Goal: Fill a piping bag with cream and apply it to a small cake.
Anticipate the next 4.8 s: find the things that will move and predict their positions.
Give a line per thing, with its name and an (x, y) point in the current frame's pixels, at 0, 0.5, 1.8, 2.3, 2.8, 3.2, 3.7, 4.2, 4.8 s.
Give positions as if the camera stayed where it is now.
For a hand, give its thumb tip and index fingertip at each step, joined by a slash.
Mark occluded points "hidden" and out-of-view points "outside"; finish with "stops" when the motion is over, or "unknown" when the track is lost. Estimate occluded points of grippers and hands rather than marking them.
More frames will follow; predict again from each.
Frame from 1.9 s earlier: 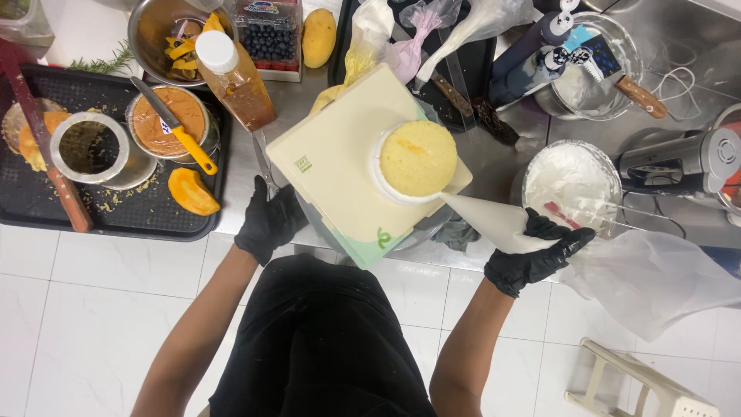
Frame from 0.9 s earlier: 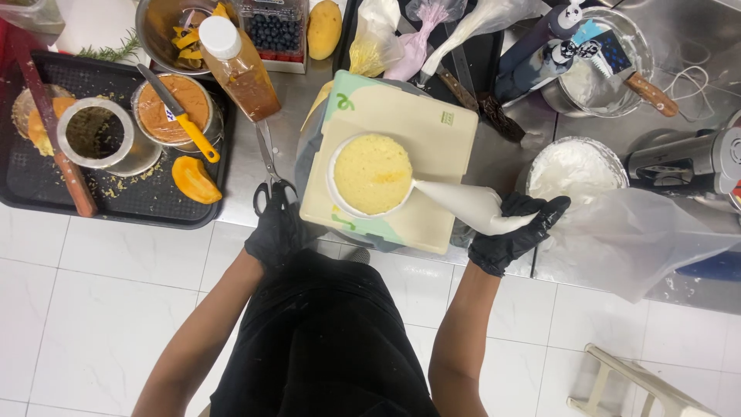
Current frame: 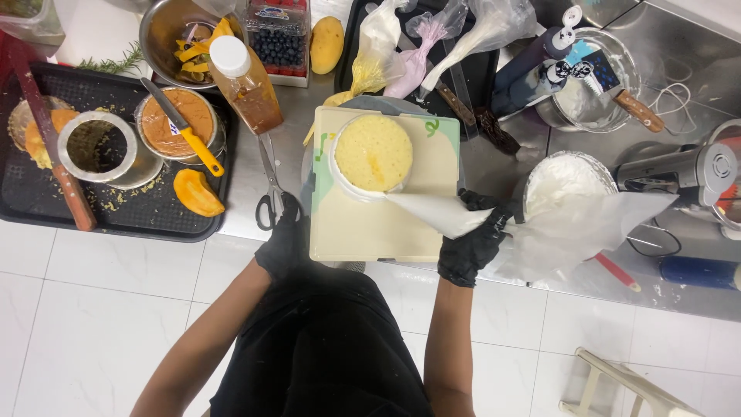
large piping bag of white cream: (498, 220) (515, 225) (551, 248) (537, 236) (557, 231) (508, 235) (505, 237) (529, 197) (550, 190)
small round cake: (372, 155) (386, 147) (413, 181) (392, 190) (375, 184) (371, 179) (372, 168) (382, 150) (410, 152)
square cream and green board: (386, 185) (379, 187) (378, 159) (385, 167) (390, 172) (389, 180) (388, 186) (384, 189) (377, 186)
left hand: (287, 192)/(320, 192) (260, 184)/(302, 188) (276, 184)/(320, 193) (272, 190)/(307, 194) (260, 180)/(306, 184) (294, 206)/(342, 218) (274, 201)/(319, 209) (271, 194)/(307, 193) (264, 190)/(313, 188)
right hand: (497, 208)/(495, 198) (539, 220)/(548, 234) (573, 234)/(569, 227) (545, 218)/(553, 209) (599, 221)/(571, 188) (515, 218)/(491, 221) (508, 222)/(492, 208) (534, 189)/(546, 175) (559, 172)/(585, 164)

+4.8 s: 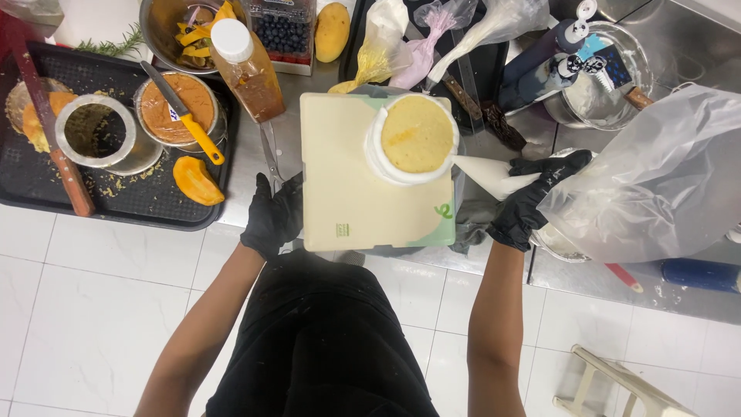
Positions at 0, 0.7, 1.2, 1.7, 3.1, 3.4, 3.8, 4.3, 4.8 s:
large piping bag of white cream: (550, 183) (558, 187) (562, 161) (526, 131) (507, 171) (601, 214) (622, 300) (662, 237) (532, 36)
small round cake: (413, 138) (421, 172) (413, 180) (392, 176) stops
square cream and green board: (377, 173) (377, 162) (387, 151) (389, 159) stops
left hand: (262, 175)/(311, 175) (273, 192)/(299, 188) (285, 183)/(331, 190) (274, 175)/(309, 190) (292, 191)/(333, 205) (289, 192)/(329, 206) (286, 189)/(323, 211) (289, 186)/(325, 208) (281, 186)/(324, 193)
right hand: (560, 165)/(586, 158) (552, 172)/(549, 169) (554, 130)/(581, 134) (509, 130)/(498, 128) (430, 186)/(480, 165) (655, 209)/(626, 197) (646, 296)/(612, 282) (628, 246)/(601, 255) (499, 85)/(533, 71)

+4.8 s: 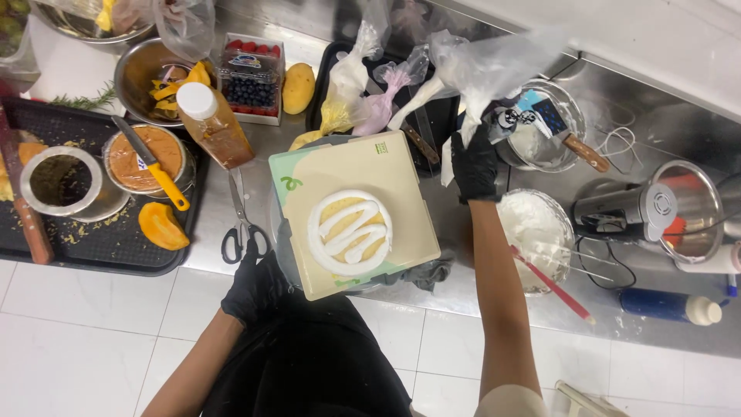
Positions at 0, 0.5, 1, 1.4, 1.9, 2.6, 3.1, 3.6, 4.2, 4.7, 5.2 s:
large piping bag of white cream: (477, 95) (435, 78) (397, 100) stops
small round cake: (350, 232) (350, 232) (350, 232) (350, 232) (350, 232) (350, 232) (350, 232) (350, 232) (350, 232) (326, 218) (335, 197)
wooden-handled icing spatula: (565, 138) (565, 138) (565, 138) (565, 138) (565, 138) (565, 138) (565, 138) (566, 136) (612, 155) (483, 257) (401, 214)
dark patterned and blue scrapers: (544, 114) (544, 114) (544, 114) (544, 114) (544, 111) (575, 147) (561, 166) stops
left hand: (249, 236)/(293, 241) (266, 244)/(290, 247) (268, 234)/(293, 233) (238, 236)/(281, 239) (264, 272)/(290, 255) (331, 260)/(313, 237) (349, 255)/(318, 231) (333, 254)/(306, 233) (346, 275)/(336, 251) (256, 266)/(292, 255) (241, 232)/(276, 235)
right hand: (454, 136)/(484, 123) (436, 127)/(439, 114) (488, 139)/(477, 140) (568, 183)/(553, 187) (557, 116)/(559, 113) (575, 162)/(565, 154) (554, 171)/(540, 176) (591, 159)/(601, 136) (630, 215)/(615, 193) (483, 293)/(475, 267) (422, 243)/(415, 220)

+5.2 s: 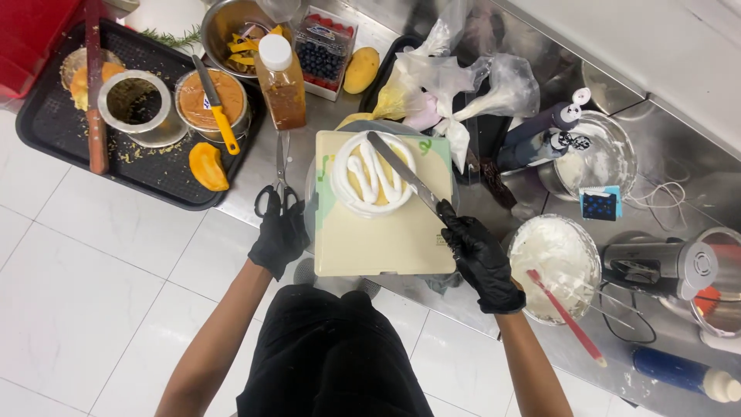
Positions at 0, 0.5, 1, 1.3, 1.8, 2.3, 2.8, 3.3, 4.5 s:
small round cake: (374, 174) (391, 160) (412, 169) (421, 183) (422, 202) (416, 209) (402, 213) (392, 205) (389, 178)
square cream and green board: (384, 203) (379, 199) (374, 195) (376, 192) (385, 187) (394, 184) (401, 195) (401, 194) (390, 209)
wooden-handled icing spatula: (434, 204) (454, 196) (490, 194) (471, 218) (468, 231) (472, 239) (470, 225) (475, 214) (523, 256)
left hand: (276, 191)/(307, 203) (273, 187)/(307, 187) (290, 198)/(327, 198) (270, 198)/(305, 197) (285, 204)/(326, 206) (300, 209)/(338, 208) (298, 215)/(338, 217) (287, 214)/(331, 213) (282, 200)/(322, 200)
right hand: (448, 237)/(446, 213) (474, 233)/(474, 217) (512, 233)/(506, 211) (499, 254)/(494, 237) (495, 270)/(488, 246) (501, 278)/(496, 258) (496, 259)/(490, 235) (505, 246)/(491, 230) (530, 302)/(533, 279)

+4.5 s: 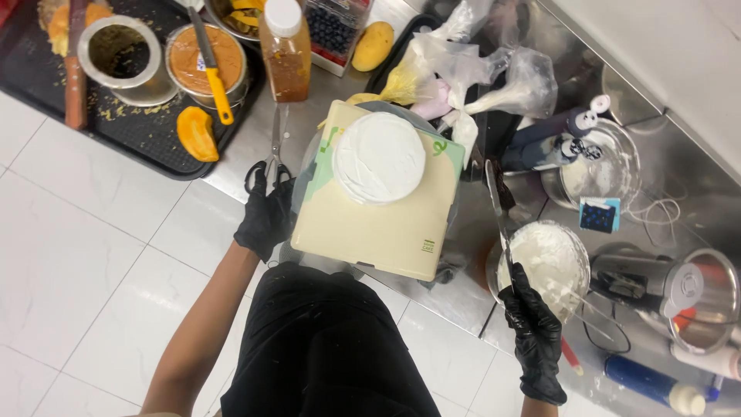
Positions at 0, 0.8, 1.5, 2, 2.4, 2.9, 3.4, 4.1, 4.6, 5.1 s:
small round cake: (380, 158) (346, 155) (346, 155) (381, 153) (407, 143) (423, 158) (417, 188) (397, 181) (400, 154) (416, 150)
square cream and green board: (377, 191) (362, 183) (362, 183) (381, 188) (388, 186) (381, 172) (395, 164) (404, 174) (404, 184) (390, 183)
grey cake turntable: (375, 188) (358, 179) (358, 179) (380, 182) (389, 181) (387, 179) (394, 175) (398, 176) (396, 177) (392, 179)
wooden-handled icing spatula: (508, 255) (472, 384) (467, 332) (463, 264) (468, 160) (471, 147) (460, 183) (434, 179) (443, 157) (473, 159)
left hand: (262, 168)/(306, 173) (279, 188)/(306, 197) (282, 192)/(310, 207) (272, 175)/(305, 175) (281, 173)/(318, 177) (273, 176)/(308, 174) (278, 179)/(316, 174) (299, 191)/(342, 193) (290, 182)/(338, 184) (271, 177)/(313, 175)
right hand: (508, 302)/(515, 279) (457, 404)/(457, 400) (469, 340)/(457, 321) (484, 316)/(475, 291) (410, 184)/(417, 187) (419, 180)/(417, 178) (407, 218)/(410, 213) (381, 225)/(383, 216) (397, 202)/(395, 190) (415, 186)/(423, 186)

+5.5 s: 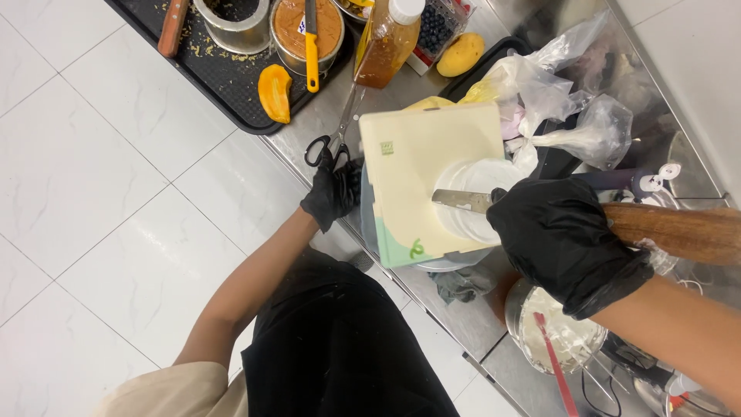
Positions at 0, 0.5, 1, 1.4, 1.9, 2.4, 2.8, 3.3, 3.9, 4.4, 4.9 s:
small round cake: (480, 199) (462, 207) (447, 190) (450, 169) (471, 159) (483, 189) (466, 201) (452, 193) (460, 168) (486, 172) (485, 200)
square cream and green board: (437, 183) (449, 182) (455, 185) (451, 194) (434, 192) (433, 177) (442, 173) (455, 180) (439, 200) (431, 188) (445, 170)
wooden-handled icing spatula: (573, 217) (547, 222) (528, 212) (519, 201) (556, 190) (571, 217) (547, 238) (523, 232) (536, 198) (568, 204) (567, 235)
left hand: (328, 149)/(359, 155) (333, 153)/(371, 164) (342, 162)/(378, 173) (334, 163)/(377, 172) (344, 162)/(379, 166) (356, 169)/(381, 181) (353, 168)/(387, 182) (351, 167)/(387, 177) (333, 150)/(380, 166) stops
right hand: (502, 225)/(500, 221) (475, 244)/(477, 236) (458, 235)/(464, 229) (450, 216)/(454, 214) (489, 209)/(488, 204) (508, 237)/(498, 226) (474, 263)/(473, 257) (464, 243)/(473, 246) (467, 227)/(473, 219) (516, 229)/(498, 216) (503, 260)/(492, 245)

